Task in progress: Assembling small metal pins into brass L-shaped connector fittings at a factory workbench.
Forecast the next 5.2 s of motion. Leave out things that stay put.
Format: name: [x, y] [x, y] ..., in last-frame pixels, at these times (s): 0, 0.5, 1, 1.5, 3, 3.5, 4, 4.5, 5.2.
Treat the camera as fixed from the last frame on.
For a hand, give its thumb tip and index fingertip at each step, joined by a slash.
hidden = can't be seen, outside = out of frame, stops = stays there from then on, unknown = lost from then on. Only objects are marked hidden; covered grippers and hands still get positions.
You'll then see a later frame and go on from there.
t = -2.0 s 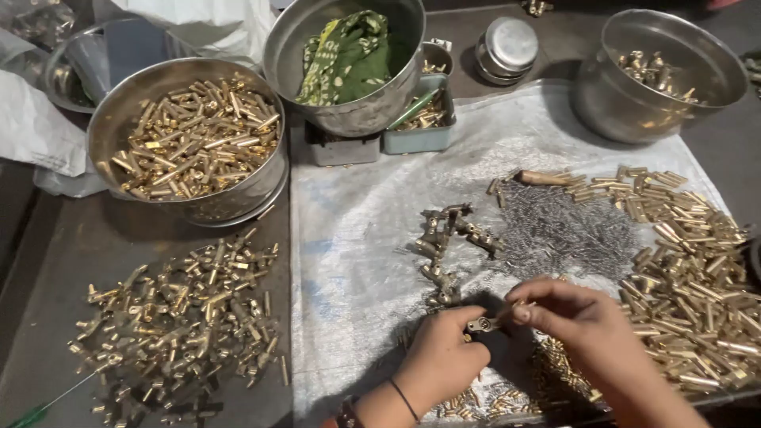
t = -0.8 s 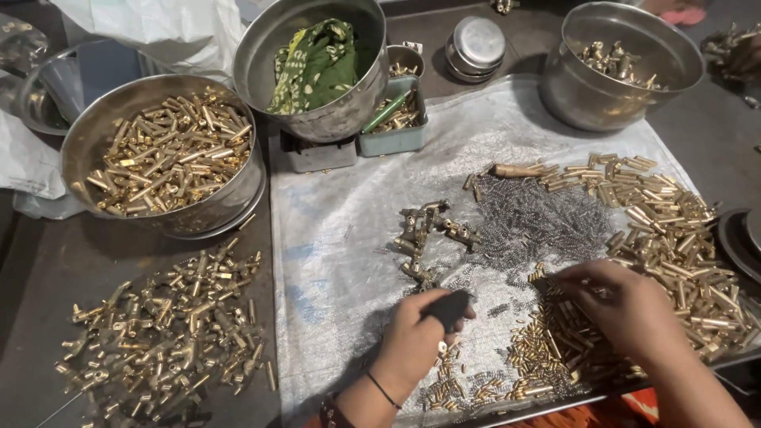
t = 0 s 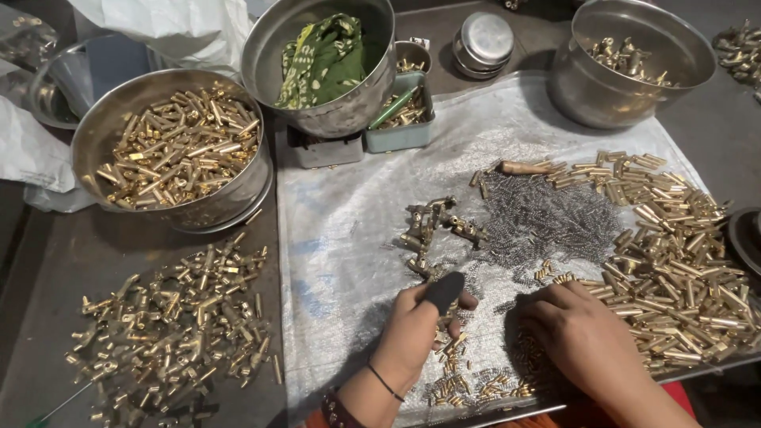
brass L-shaped fitting: [470, 232] [470, 232] [470, 232] [471, 224] [472, 311] [478, 310] [492, 318] [491, 330] [482, 332]
left hand: [452, 282]/[471, 298] [448, 285]/[465, 310] [457, 295]/[475, 306] [484, 314]/[471, 323] [481, 321]/[476, 296] [481, 330]/[485, 307] [492, 340]/[503, 325] [502, 346]/[504, 326] [503, 338]/[514, 346]
right hand: [531, 333]/[524, 309] [488, 315]/[486, 300] [482, 317]/[485, 305] [484, 234]/[486, 218] [499, 312]/[494, 299] [592, 282]/[592, 265] [579, 265]/[585, 256] [509, 313]/[499, 309] [513, 342]/[503, 323]

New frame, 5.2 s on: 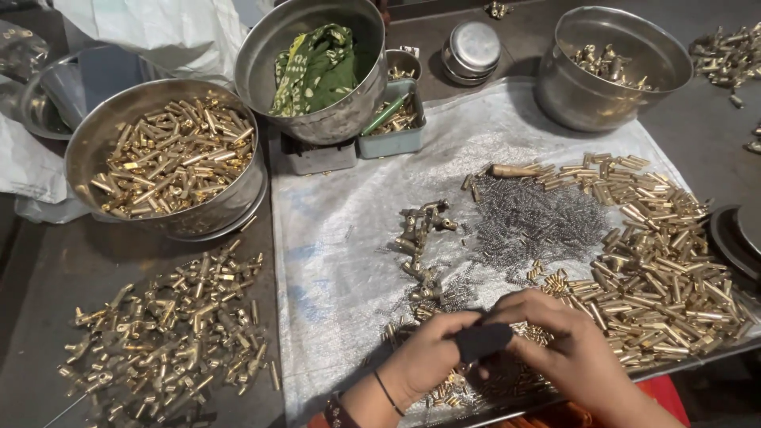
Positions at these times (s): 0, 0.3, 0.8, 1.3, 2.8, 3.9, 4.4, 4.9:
brass L-shaped fitting: [475, 334] [471, 335] [449, 316] [450, 321] hidden hidden hidden hidden
bunch of brass fittings: [410, 240] [410, 240] [410, 240] [410, 240] [414, 242] [451, 314] stops
left hand: [495, 339]/[507, 347] [470, 313]/[484, 327] [439, 278]/[467, 317] [442, 298]/[456, 304] [390, 262]/[395, 228] [457, 337]/[465, 316] [456, 332]/[467, 306] [459, 325]/[473, 308]
right hand: [506, 343]/[496, 324] [529, 299]/[523, 278] [542, 279]/[542, 266] [474, 328]/[472, 309] [526, 331]/[523, 320] [490, 294]/[483, 278] [565, 254]/[561, 238] [579, 264]/[578, 248]

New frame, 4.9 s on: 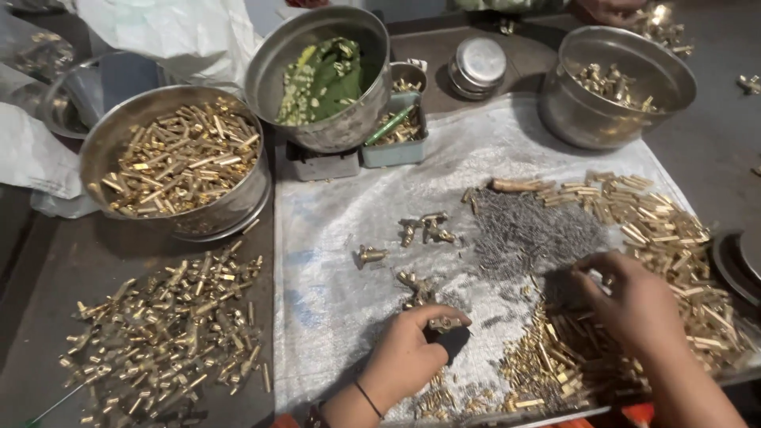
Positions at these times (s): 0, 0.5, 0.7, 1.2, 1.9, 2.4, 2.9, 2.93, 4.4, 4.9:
bunch of brass fittings: [444, 323] [459, 335] [465, 342] [451, 343] [426, 311] [430, 331] [432, 338] [432, 338] hidden hidden
brass L-shaped fitting: [441, 235] [441, 235] [441, 235] [441, 235] [441, 235] [441, 235] [434, 238] [438, 236] [437, 309] [443, 319]
left hand: [453, 338]/[467, 321] [452, 358]/[471, 329] [457, 363]/[480, 336] [457, 322]/[471, 344] [419, 286]/[442, 311] [421, 301]/[433, 311] [426, 310]/[440, 319] [425, 310]/[437, 322] [441, 333]/[457, 321] [440, 343]/[455, 315]
right hand: [577, 282]/[577, 266] [486, 324]/[480, 320] [484, 329]/[479, 324] [496, 274]/[485, 257] [459, 295]/[459, 282] [440, 327]/[440, 308] [448, 256]/[453, 242] [448, 252]/[451, 238] [468, 324]/[459, 307] [479, 322]/[478, 304]

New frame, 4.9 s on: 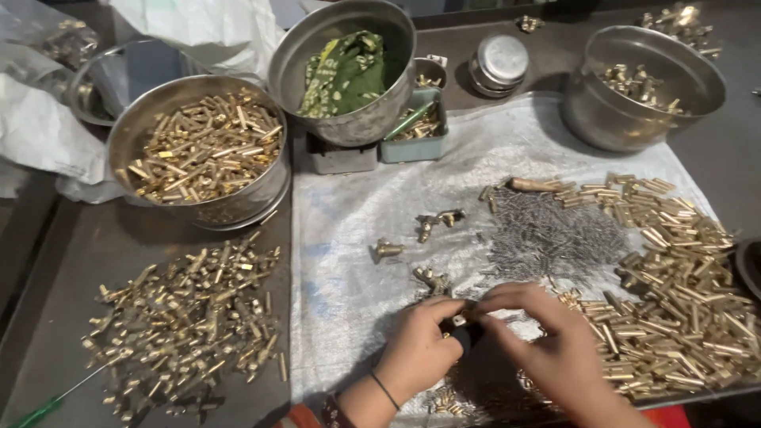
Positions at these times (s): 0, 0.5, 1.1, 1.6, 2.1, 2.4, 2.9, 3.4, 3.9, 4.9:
bunch of brass fittings: hidden hidden hidden [453, 364] [431, 319] [439, 334] [446, 346] hidden hidden hidden
brass L-shaped fitting: [459, 317] [444, 306] [464, 323] [449, 312] [433, 301] [445, 313] hidden hidden hidden hidden
brass L-shaped fitting: [388, 250] [388, 250] [388, 250] [388, 250] [388, 250] [388, 250] [388, 250] [388, 250] [389, 249] [406, 299]
small cluster of brass fittings: [432, 281] [432, 281] [432, 281] [432, 281] [432, 281] [432, 281] [432, 281] [432, 281] [435, 276] [423, 294]
left hand: [455, 341]/[471, 313] [449, 332]/[470, 306] [458, 349]/[473, 328] [479, 331]/[478, 344] [435, 281]/[449, 305] [434, 295]/[450, 312] [442, 309]/[459, 311] [367, 260]/[357, 221] [367, 246]/[375, 240] [405, 311]/[418, 283]
right hand: [496, 321]/[494, 303] [617, 308]/[627, 295] [498, 317]/[488, 298] [492, 343]/[486, 310] [480, 386]/[474, 366] [468, 323]/[466, 307] [469, 329]/[475, 314] [497, 317]/[504, 306] [438, 282]/[435, 266] [446, 278]/[443, 260]

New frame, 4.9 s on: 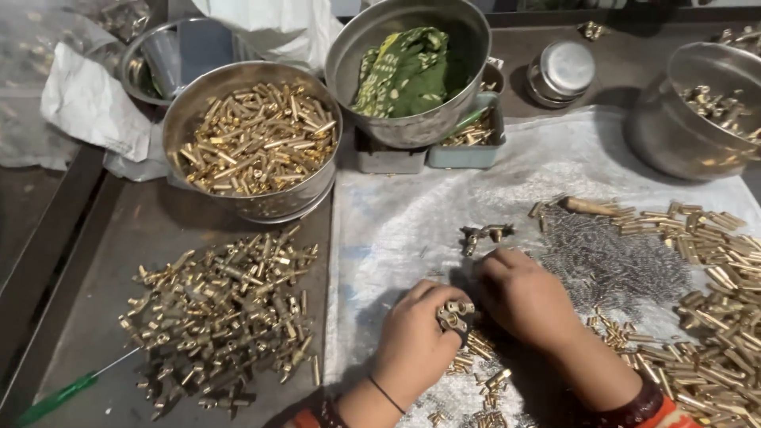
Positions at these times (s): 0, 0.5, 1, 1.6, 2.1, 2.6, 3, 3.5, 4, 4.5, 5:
brass L-shaped fitting: [449, 316] [458, 333] [494, 388] [494, 371] [495, 286] [467, 291] [488, 311] [511, 353] [488, 334] [483, 330] [480, 338]
small cluster of brass fittings: [461, 309] [466, 332] [502, 387] [500, 373] [502, 285] [474, 292] [495, 313] [518, 354] [493, 334] [488, 330] [485, 337]
left hand: [447, 328]/[463, 301] [459, 341]/[466, 305] [496, 402]/[518, 386] [514, 388]/[513, 362] [504, 313]/[510, 276] [470, 314]/[484, 290] [507, 330]/[514, 323] [515, 373]/[525, 357] [495, 314]/[505, 336] [486, 293]/[499, 330] [477, 304]/[485, 319]
right hand: [487, 295]/[485, 276] [489, 333]/[482, 316] [432, 257]/[425, 245] [513, 378]/[517, 367] [516, 393]/[505, 368] [513, 385]/[507, 355] [581, 327]/[578, 317] [545, 343]/[535, 331] [550, 343]/[546, 326] [502, 358]/[509, 337] [516, 346]/[519, 332]

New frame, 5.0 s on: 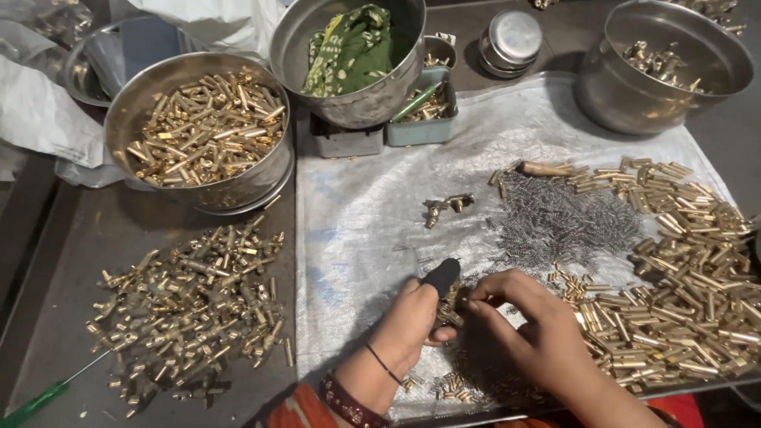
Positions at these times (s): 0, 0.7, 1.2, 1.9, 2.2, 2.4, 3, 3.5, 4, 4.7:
brass L-shaped fitting: [448, 309] [437, 304] [446, 297] [451, 298] [453, 300] [437, 287] [433, 289] [425, 285] [432, 290] [444, 298]
small cluster of brass fittings: [451, 307] [440, 301] [449, 292] [453, 290] [456, 276] [438, 285] [436, 288] [427, 285] [433, 289] [445, 295]
left hand: [443, 276]/[452, 290] [429, 257]/[456, 302] [437, 255]/[465, 297] [436, 262]/[455, 297] [455, 294]/[466, 287] [440, 267]/[445, 276] [430, 266]/[435, 272] [423, 264]/[429, 265] [430, 267]/[436, 261] [445, 272]/[455, 274]
right hand: [478, 311]/[480, 297] [587, 288]/[593, 273] [556, 282]/[557, 267] [469, 310]/[463, 298] [477, 312]/[468, 296] [482, 314]/[476, 300] [479, 312]/[474, 293] [453, 354]/[441, 330] [457, 298]/[458, 283] [479, 260]/[478, 252]

